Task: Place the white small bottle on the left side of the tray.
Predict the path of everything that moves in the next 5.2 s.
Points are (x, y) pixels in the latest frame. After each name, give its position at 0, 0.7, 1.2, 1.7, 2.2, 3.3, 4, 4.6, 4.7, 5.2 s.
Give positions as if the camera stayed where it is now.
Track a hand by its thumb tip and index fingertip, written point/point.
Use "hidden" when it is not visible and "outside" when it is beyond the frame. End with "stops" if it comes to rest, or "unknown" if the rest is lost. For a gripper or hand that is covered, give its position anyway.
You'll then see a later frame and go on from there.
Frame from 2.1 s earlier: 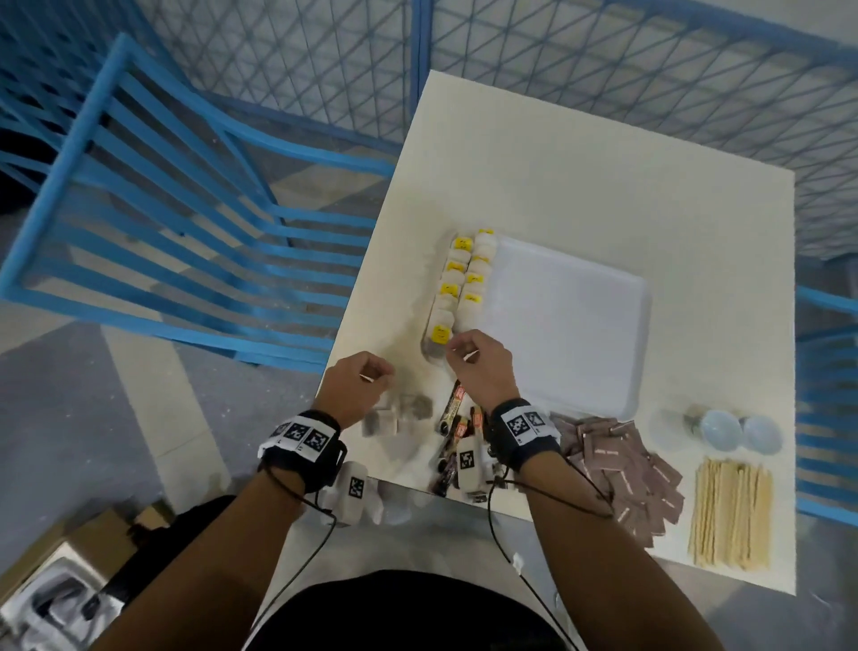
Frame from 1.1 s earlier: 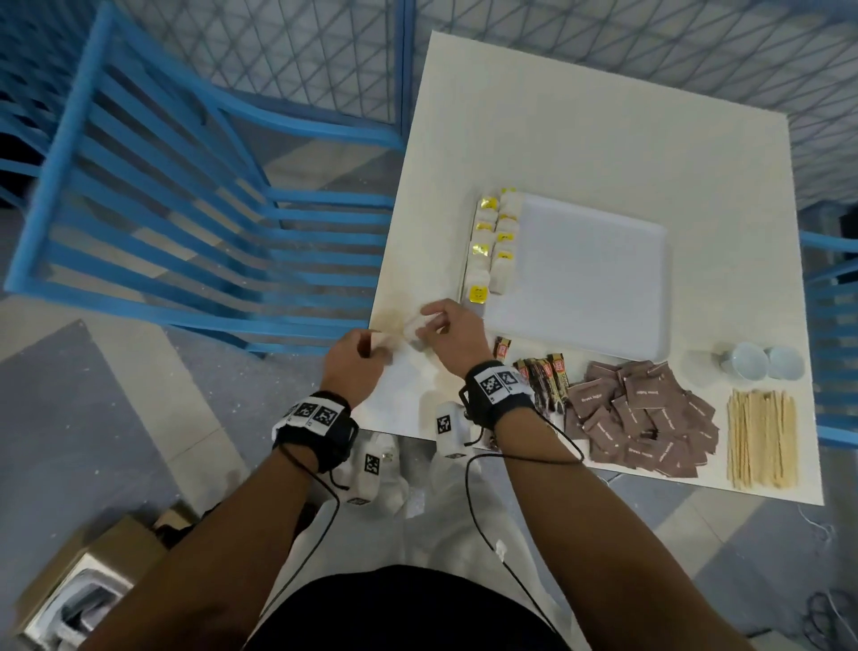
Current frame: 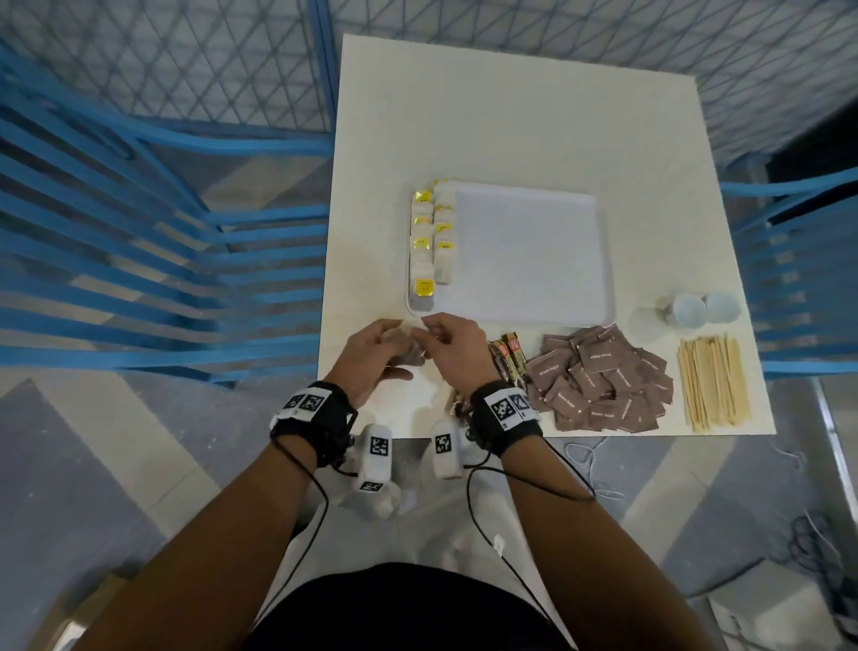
small white bottle: (413, 326) (453, 281) (463, 275) (452, 267) (451, 260) stops
small white bottle: (395, 338) (423, 312) (441, 295) (411, 307) (414, 301) (438, 280) (447, 279) stops
small white bottle with yellow label: hidden hidden hidden hidden hidden (424, 306) (398, 322) (407, 308) (414, 307) (419, 303)
left hand: (409, 338)/(413, 331) (446, 301)/(447, 300) (446, 302)/(442, 304) (418, 311)/(409, 314) (412, 313)/(407, 307) (415, 310)/(419, 306) (402, 320)/(408, 319) (412, 319)/(408, 308) (408, 314)/(409, 304) (409, 305)/(420, 307)
right hand: (415, 329)/(418, 328) (457, 281)/(458, 280) (462, 283)/(463, 284) (454, 277)/(457, 277) (458, 273)/(463, 266) (442, 289)/(446, 292) (450, 291)/(456, 288) (455, 284)/(460, 277) (446, 288)/(439, 283) (425, 295)/(425, 292)

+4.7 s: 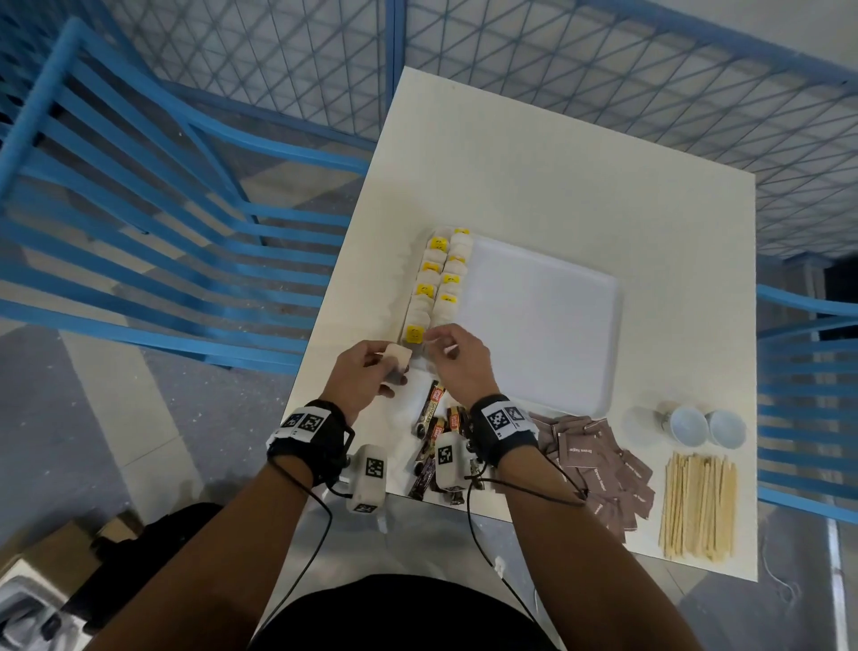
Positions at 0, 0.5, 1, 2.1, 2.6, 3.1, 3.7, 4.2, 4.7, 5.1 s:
small white bottle with yellow label: (398, 356) (402, 356) (412, 352) (412, 359) (409, 359) (410, 360) (409, 366) stops
left hand: (390, 362)/(394, 352) (392, 355)/(403, 359) (397, 357)/(405, 364) (409, 360)/(409, 371) (406, 357)/(407, 357) (408, 358)/(410, 357) (409, 364)/(408, 366) (408, 366)/(407, 365) stops
right hand: (434, 345)/(428, 338) (410, 349)/(410, 346) (408, 362)/(413, 346) (423, 338)/(419, 331) (422, 356)/(412, 350) (420, 333)/(403, 333) (423, 334)/(422, 337) (433, 331)/(430, 330) (425, 331)/(415, 334) (410, 343)/(412, 346)

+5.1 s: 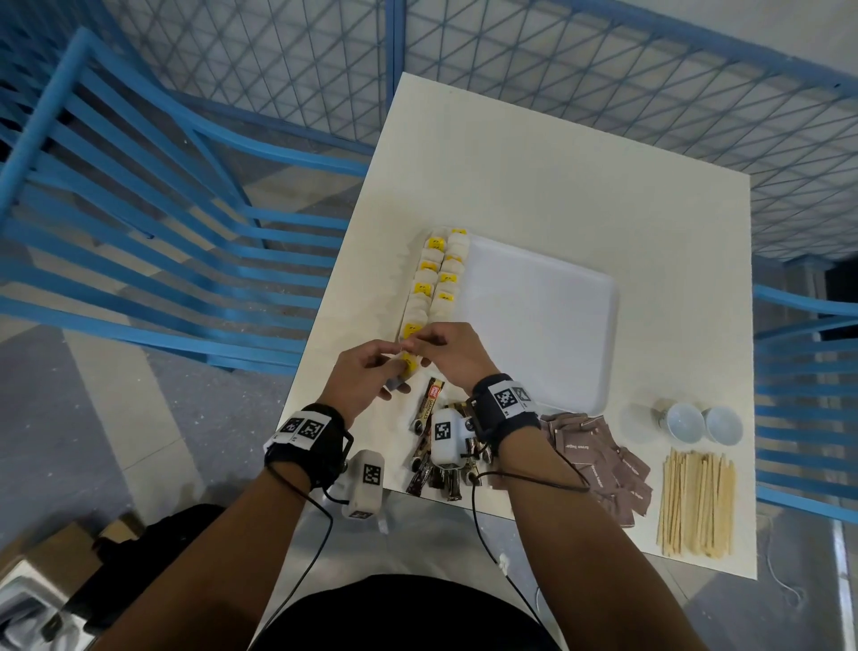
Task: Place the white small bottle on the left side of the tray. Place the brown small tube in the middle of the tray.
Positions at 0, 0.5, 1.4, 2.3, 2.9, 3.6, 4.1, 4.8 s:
small white bottle with yellow label: (408, 364) (408, 363) (403, 347) (430, 350) stops
small brown tube: hidden hidden hidden hidden hidden hidden (457, 402) (486, 380)
handful of brown tubes: hidden hidden hidden hidden hidden hidden (421, 405) (432, 389)
pile of brown tubes: (425, 450) (425, 450) (425, 450) (425, 450) (425, 450) (442, 446) (439, 449) (462, 429)
left hand: (404, 363)/(406, 355) (406, 361)/(403, 358) (399, 345)/(399, 340) (398, 373)/(402, 370) (394, 370)/(403, 367) (443, 430)/(419, 400) (430, 442)/(415, 395) (434, 396)/(433, 386)
right hand: (407, 339)/(409, 342) (418, 343)/(417, 342) (425, 357)/(416, 348) (434, 341)/(433, 340) (448, 340)/(445, 331) (446, 451)/(482, 422) (445, 421)/(467, 397) (484, 391)/(484, 380)

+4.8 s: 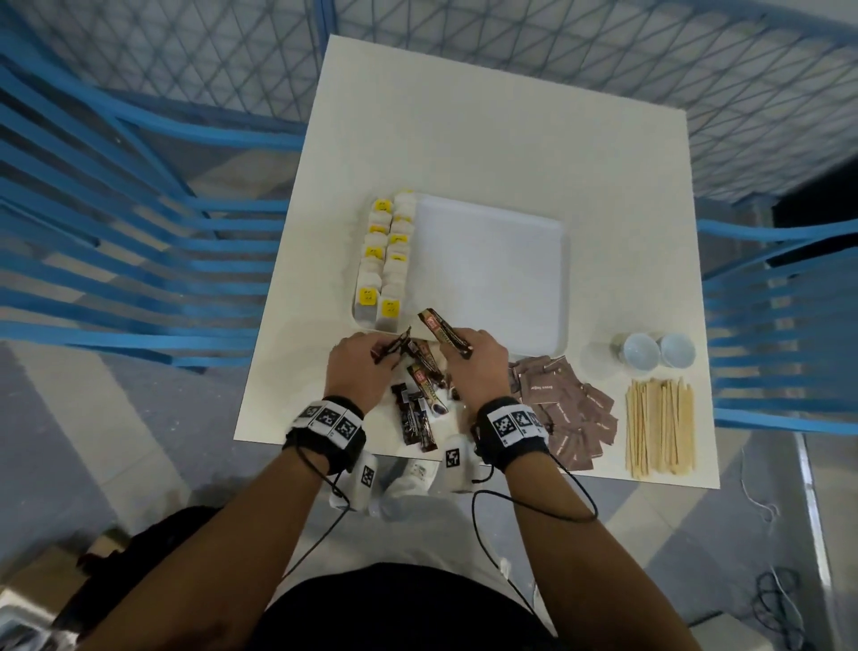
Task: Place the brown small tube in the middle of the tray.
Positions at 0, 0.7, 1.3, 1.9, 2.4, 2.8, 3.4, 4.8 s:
small brown tube: (445, 332) (428, 300) (417, 253) (446, 242) (458, 240) (448, 224) (439, 213) (439, 208)
handful of brown tubes: (393, 348) (405, 311) (377, 265) (400, 235) (410, 231) (394, 219) (382, 228) (402, 259)
left hand: (396, 354)/(394, 345) (414, 289)/(419, 289) (386, 250)/(398, 254) (421, 212)/(416, 244) (428, 223)/(431, 240) (412, 206)/(417, 235) (395, 217)/(396, 244) (414, 229)/(428, 243)
right hand: (444, 342)/(444, 333) (420, 308)/(417, 313) (428, 266)/(413, 269) (453, 252)/(452, 233) (466, 245)/(463, 226) (453, 231)/(453, 215) (446, 219)/(446, 206) (423, 217)/(424, 219)

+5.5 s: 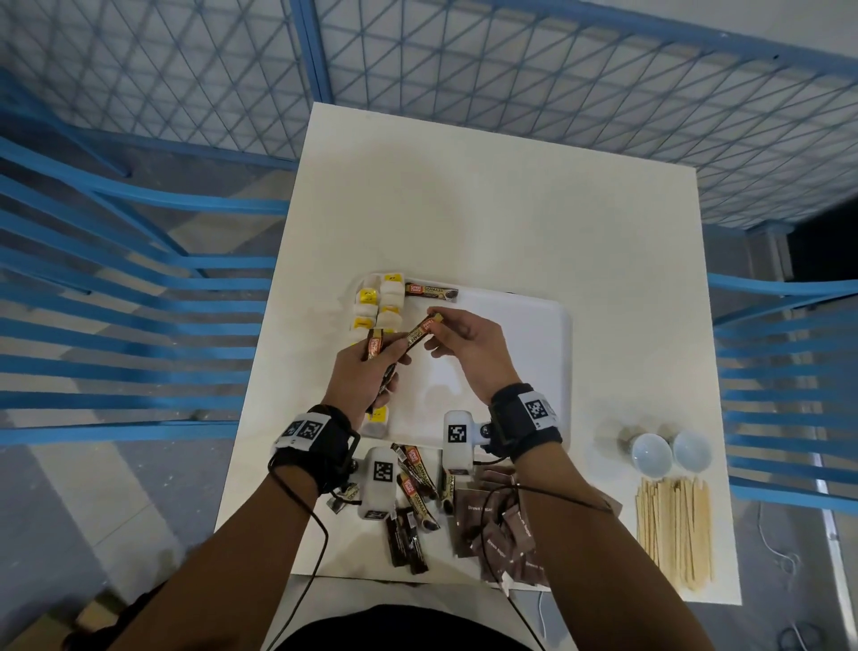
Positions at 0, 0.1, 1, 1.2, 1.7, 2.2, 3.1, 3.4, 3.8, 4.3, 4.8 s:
small brown tube: (418, 333) (419, 329) (428, 336) (427, 336) (419, 319) (429, 303) stops
small brown tube: hidden hidden hidden hidden hidden hidden (373, 347) (386, 333) (410, 317) (405, 336) (417, 335)
handful of brown tubes: (375, 349) (375, 348) (371, 332) (366, 329) (361, 320) (356, 326) (367, 362) (376, 363) (387, 377) (364, 374) (353, 338)
left hand: (400, 345)/(407, 339) (401, 342)/(407, 338) (399, 326)/(403, 337) (393, 322)/(399, 335) (386, 310)/(392, 324) (376, 310)/(377, 343) (373, 331)/(389, 340) (390, 324)/(402, 334) (408, 334)/(413, 353) (393, 322)/(393, 339) (379, 317)/(383, 331)
right hand: (434, 327)/(431, 314) (429, 331)/(427, 319) (435, 332)/(423, 329) (422, 347)/(422, 328) (422, 328)/(422, 315) (441, 317)/(444, 305) (434, 310)/(441, 297) (400, 311)/(401, 324) (425, 302)/(425, 302) (400, 342)/(407, 334) (413, 340)/(414, 326)

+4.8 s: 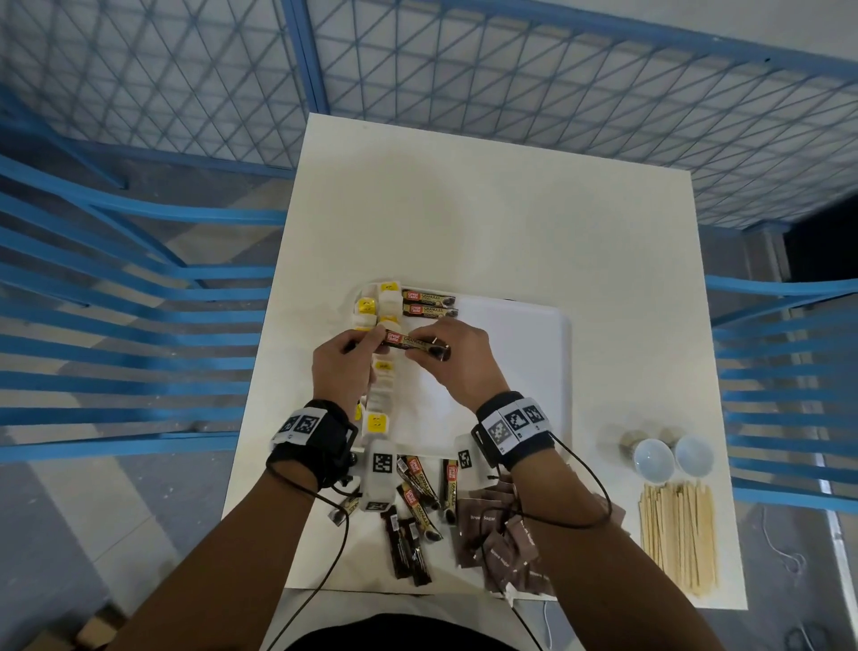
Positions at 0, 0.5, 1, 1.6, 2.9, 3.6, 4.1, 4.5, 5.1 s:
small brown tube: (416, 345) (432, 329) (424, 325) stops
small brown tube: hidden hidden hidden (368, 352) (400, 358) (430, 340) (422, 340) (421, 337) hidden
handful of brown tubes: (351, 349) (353, 352) (354, 356) (366, 389) (367, 393) (366, 391) (362, 368) (359, 353) (373, 366)
left hand: (377, 328)/(382, 342) (382, 336)/(373, 355) (376, 350)/(376, 353) (380, 362)/(386, 348) (386, 344)/(389, 349) (369, 372)/(378, 353) (366, 363)/(376, 345) (371, 357)/(375, 343) (393, 360)/(385, 342)
right hand: (412, 351)/(413, 336) (437, 339)/(442, 326) (431, 335)/(434, 323) (428, 332)/(435, 322) (397, 371)/(401, 352) (432, 350)/(436, 334) (429, 351)/(430, 339) (428, 348)/(431, 336) (391, 342)/(391, 344)

